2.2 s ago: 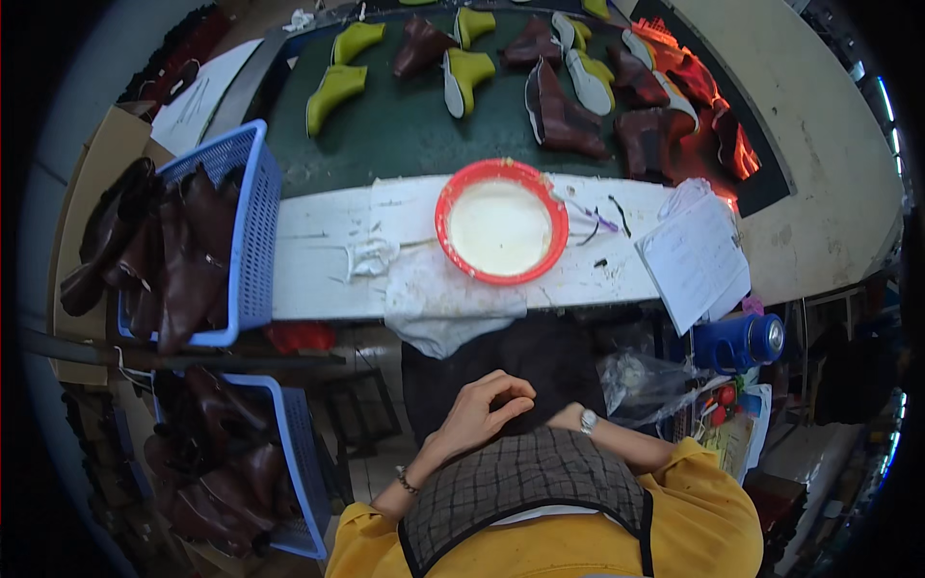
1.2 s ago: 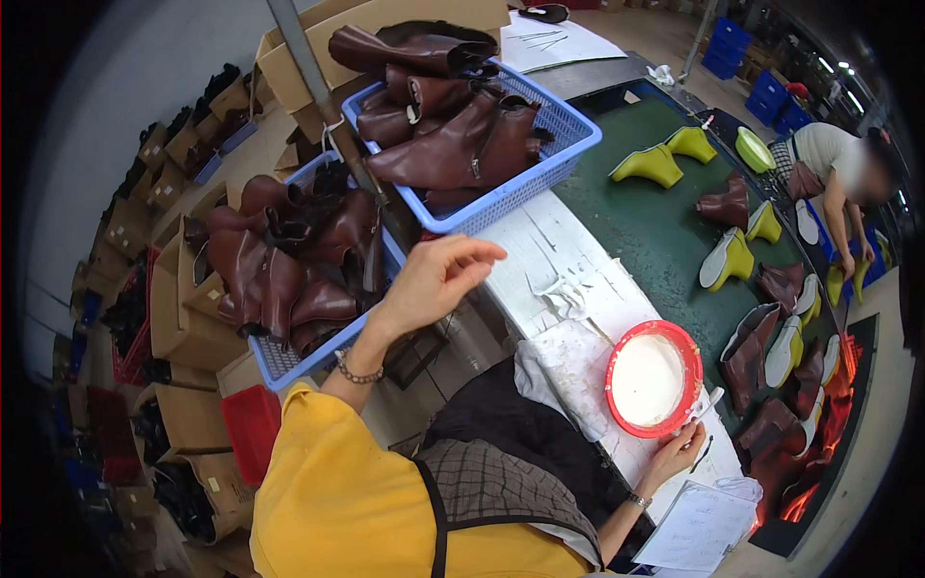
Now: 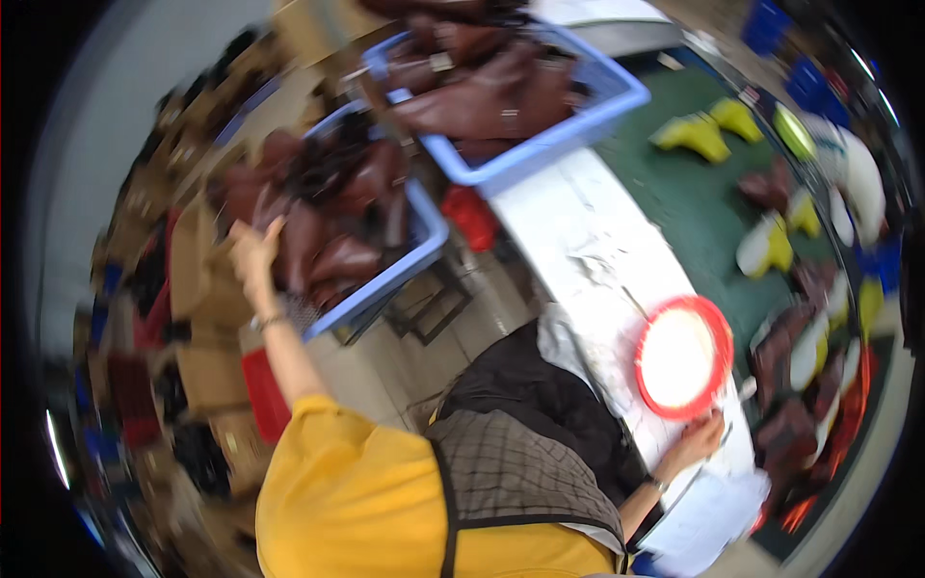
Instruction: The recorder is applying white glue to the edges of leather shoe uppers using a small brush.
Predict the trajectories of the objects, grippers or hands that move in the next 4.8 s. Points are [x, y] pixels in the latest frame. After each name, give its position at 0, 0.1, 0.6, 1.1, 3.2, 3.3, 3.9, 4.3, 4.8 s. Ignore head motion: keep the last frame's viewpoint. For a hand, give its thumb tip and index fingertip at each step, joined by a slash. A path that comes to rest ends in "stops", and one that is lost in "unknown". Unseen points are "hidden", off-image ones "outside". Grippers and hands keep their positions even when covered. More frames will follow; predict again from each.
white and purple glue toothbrush: [734, 402] [732, 397] [726, 395] [710, 394] [699, 391] [699, 390] [699, 387] [700, 390] [712, 392]
brown leather boot upper: [253, 210] [239, 208] [534, 243] [611, 251] [615, 280] [612, 282] [621, 224] [622, 225] [664, 254]
left hand: [269, 225]/[225, 233] [264, 226]/[228, 233] [484, 196]/[483, 149] [586, 240]/[613, 196] [595, 265]/[620, 185] [584, 271]/[616, 188] [599, 207]/[593, 182] [550, 269]/[600, 196] [591, 270]/[626, 231]
right hand: [717, 409]/[708, 403] [712, 411]/[702, 405] [717, 414]/[705, 403] [709, 414]/[713, 413] [701, 398]/[704, 401] [702, 402]/[705, 405] [704, 404]/[709, 406] [701, 407]/[705, 408] [709, 409]/[712, 408]

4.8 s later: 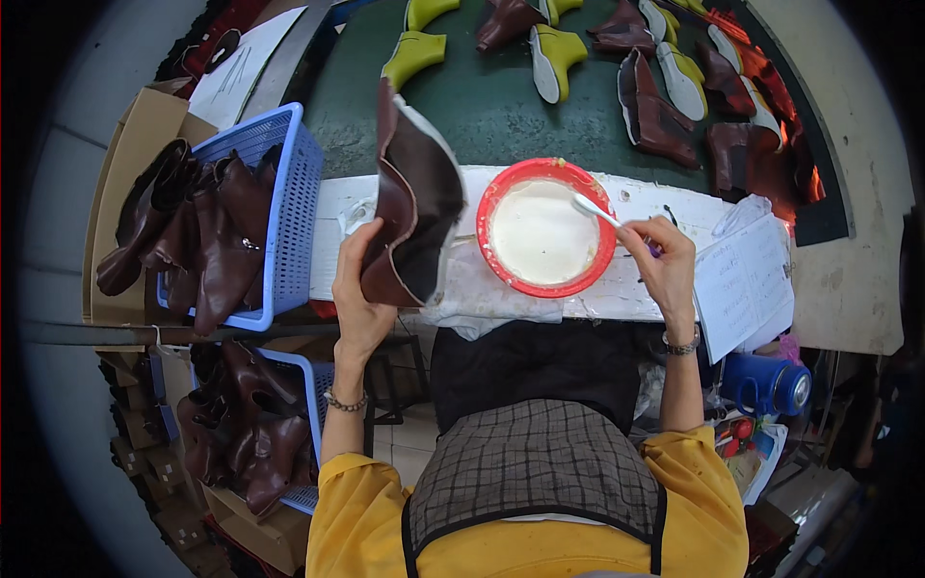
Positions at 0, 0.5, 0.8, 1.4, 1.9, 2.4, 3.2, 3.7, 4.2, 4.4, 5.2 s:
white and purple glue toothbrush: [610, 220] [576, 197] [572, 229] [565, 235] [555, 249] [591, 218] [591, 223] [548, 196] [551, 186] [549, 186] [558, 186]
brown leather boot upper: [412, 202] [475, 236] [467, 206] [474, 182] [459, 160] [420, 253] [440, 273] [465, 289] [480, 279] [496, 281] [503, 280]
left hand: [399, 268]/[377, 220] [454, 308]/[432, 256] [452, 270]/[421, 224] [469, 235]/[437, 190] [453, 206]/[426, 166] [340, 322]/[356, 281] [345, 315]/[359, 289] [370, 315]/[392, 284] [381, 320]/[410, 285] [397, 321]/[425, 294] [403, 319]/[431, 289]
right hand: [623, 235]/[627, 229] [589, 206]/[597, 193] [587, 241]/[593, 225] [585, 244]/[593, 228] [573, 260]/[576, 248] [613, 226]/[619, 222] [604, 232]/[607, 217] [577, 204]/[573, 193] [575, 193]/[575, 180] [573, 191]/[573, 180] [572, 188]/[575, 170]

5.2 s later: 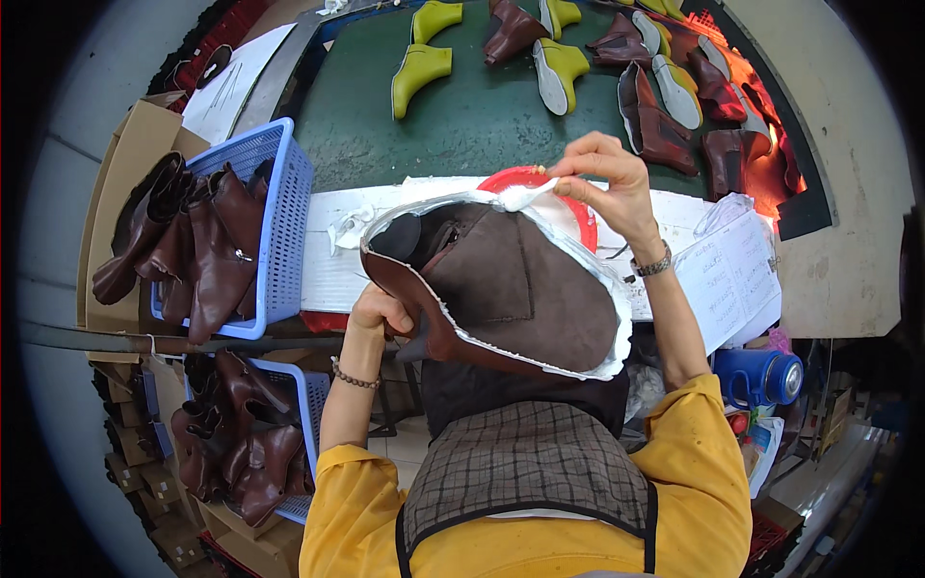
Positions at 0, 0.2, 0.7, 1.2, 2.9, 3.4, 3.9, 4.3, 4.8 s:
white and purple glue toothbrush: [541, 191] [552, 197] [640, 185] [645, 187] [632, 185] [626, 175] [574, 228] [544, 216] [535, 239]
brown leather boot upper: [491, 285] [484, 267] [453, 104] [475, 106] stops
brown leather boot upper: [140, 227] [140, 227] [140, 227] [140, 227] hidden [386, 212] [394, 224] [433, 308] [429, 235]
left hand: [394, 325]/[422, 295] [382, 320]/[409, 284] [419, 122]/[451, 130] [307, 111]/[288, 76] unknown
right hand: [554, 192]/[557, 175] [562, 199]/[564, 184] [637, 201]/[629, 203] [644, 205]/[635, 204] [629, 203]/[625, 201] [630, 199]/[626, 194] [585, 234]/[591, 226] [567, 220]/[569, 207] [553, 240]/[557, 230]

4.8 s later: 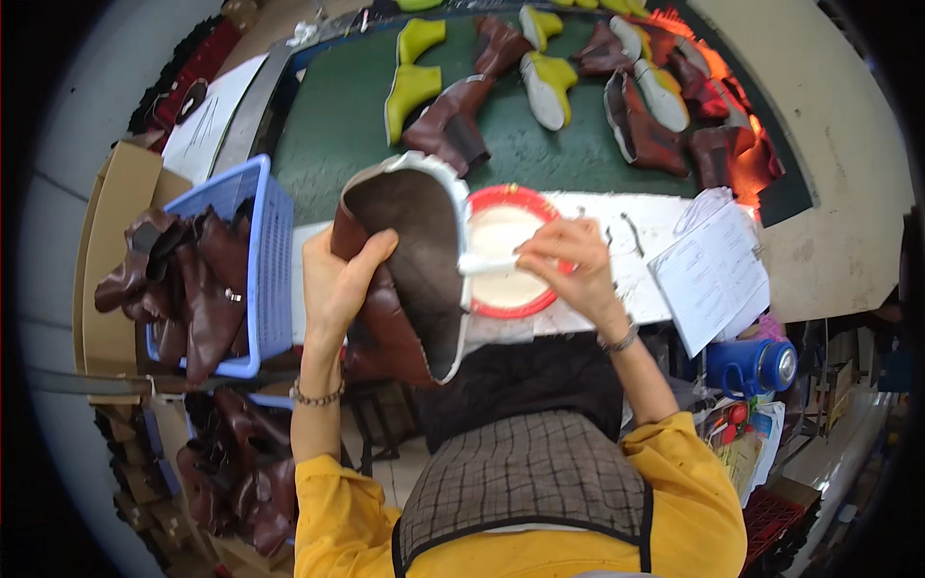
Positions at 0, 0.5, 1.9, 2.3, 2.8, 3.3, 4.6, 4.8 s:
white and purple glue toothbrush: [506, 263] [554, 250] [535, 188] [517, 266] [519, 263] [527, 238] [479, 229] [536, 229]
brown leather boot upper: [405, 267] [401, 254] [447, 250] [418, 216] [400, 214] [402, 305] [473, 321] [414, 293]
left hand: [388, 242]/[382, 234] [419, 309]/[356, 232] [424, 334]/[406, 283] [404, 295]/[368, 241] [381, 283]/[348, 231] [352, 373]/[363, 296] [405, 372]/[436, 331] [365, 366]/[378, 298]
right hand: [524, 262]/[527, 252] [561, 254]/[567, 251] [554, 202]/[555, 187] [533, 270]/[532, 251] [541, 273]/[539, 267] [548, 238]/[545, 221] [497, 225]/[493, 213] [551, 232]/[546, 218]

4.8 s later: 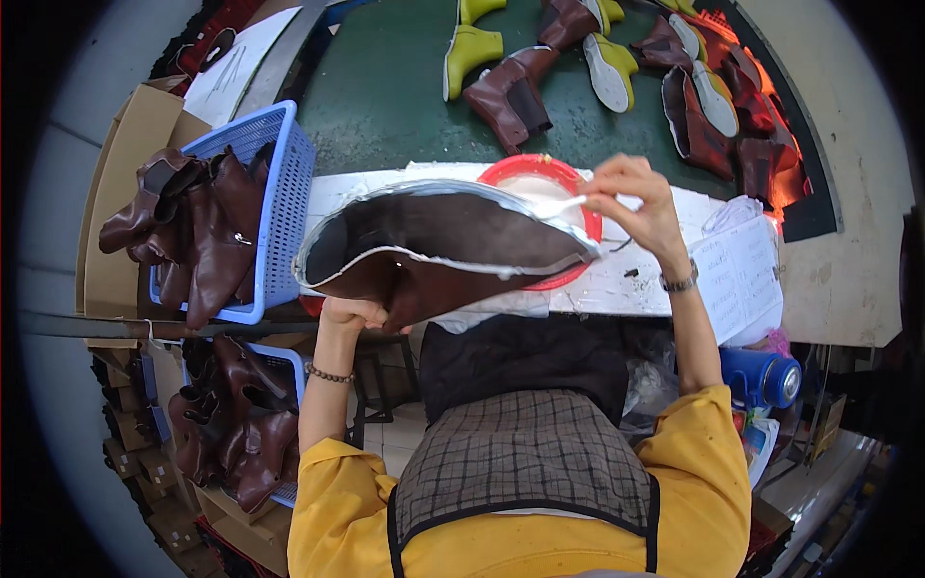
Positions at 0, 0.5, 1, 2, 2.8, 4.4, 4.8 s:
white and purple glue toothbrush: [572, 202] [633, 186] [636, 189] [631, 179] [580, 217] [579, 218] [583, 226]
brown leather boot upper: [434, 253] [374, 124] [387, 53] [409, 59] stops
brown leather boot upper: hidden hidden hidden [210, 456] [401, 243] [405, 234] [411, 223]
left hand: [375, 324]/[397, 254] [368, 170]/[371, 148] [412, 74]/[388, 48] [211, 460]/[205, 464] [414, 222]/[381, 177] [426, 227]/[377, 166] [415, 302]/[397, 199]
right hand: [587, 207]/[584, 192] [631, 203]/[622, 208] [636, 210]/[631, 207] [633, 197]/[628, 195] [592, 222]/[594, 213] [598, 224]/[599, 213] [597, 229]/[598, 221]

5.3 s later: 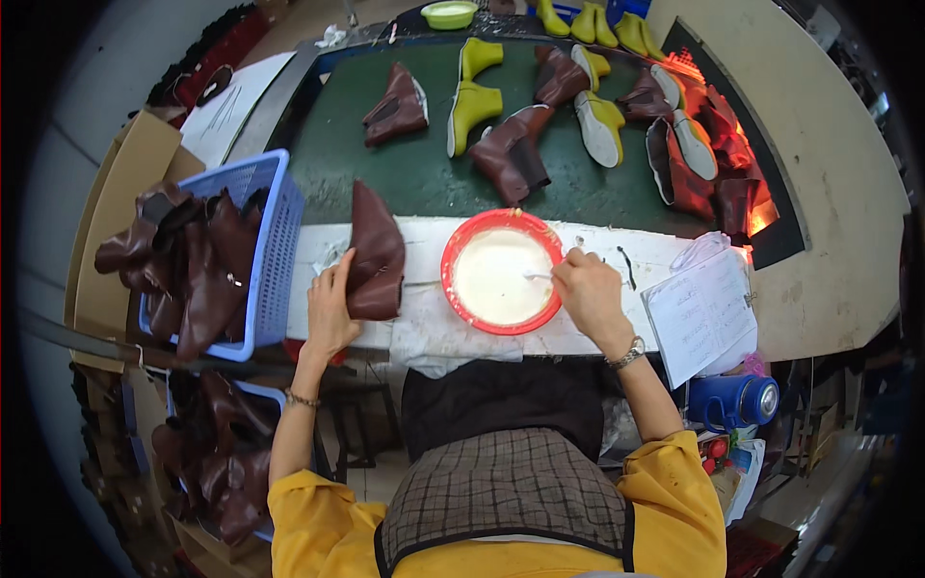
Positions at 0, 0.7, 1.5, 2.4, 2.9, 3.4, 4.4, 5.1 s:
white and purple glue toothbrush: [546, 277] [542, 255] [523, 274] [549, 269] [506, 237] [507, 236] [540, 246] [546, 257]
brown leather boot upper: [374, 257] [451, 262] [439, 217] [381, 241] [408, 286] [443, 315] [412, 291] [382, 272]
left hand: [355, 314]/[351, 250] [420, 324]/[413, 264] [432, 271]/[394, 219] [355, 304]/[365, 277] [324, 334]/[352, 303] [354, 359]/[387, 336] [337, 346]/[359, 277] [330, 339]/[347, 301]
right hand: [560, 277]/[564, 274] [556, 265]/[559, 254] [538, 284]/[540, 266] [560, 266]/[565, 265] [539, 246]/[537, 233] [533, 240]/[526, 227] [550, 250]/[550, 238] [559, 262]/[556, 250]

